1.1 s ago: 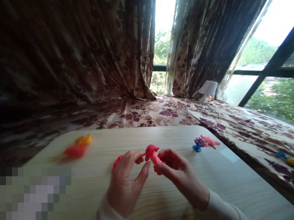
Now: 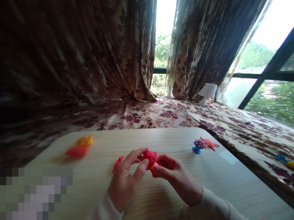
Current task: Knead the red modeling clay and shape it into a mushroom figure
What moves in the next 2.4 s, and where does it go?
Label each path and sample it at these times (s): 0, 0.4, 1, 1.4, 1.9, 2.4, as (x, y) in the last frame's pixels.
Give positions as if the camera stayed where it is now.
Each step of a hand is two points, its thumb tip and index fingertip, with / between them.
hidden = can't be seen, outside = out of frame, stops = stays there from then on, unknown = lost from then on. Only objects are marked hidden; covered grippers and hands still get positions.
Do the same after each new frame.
red clay mushroom: (151, 162) (142, 156) (145, 156) (142, 155) stops
left hand: (146, 159)/(147, 149) (142, 154)/(143, 148) (148, 149)/(148, 149) (141, 146)/(143, 146) (119, 144)/(122, 148) (118, 161)/(122, 157)
right hand: (152, 166)/(150, 162) (161, 157)/(157, 157) (163, 165)/(156, 165) (162, 165)/(156, 166) (167, 156)/(162, 156) (125, 180)/(114, 190)

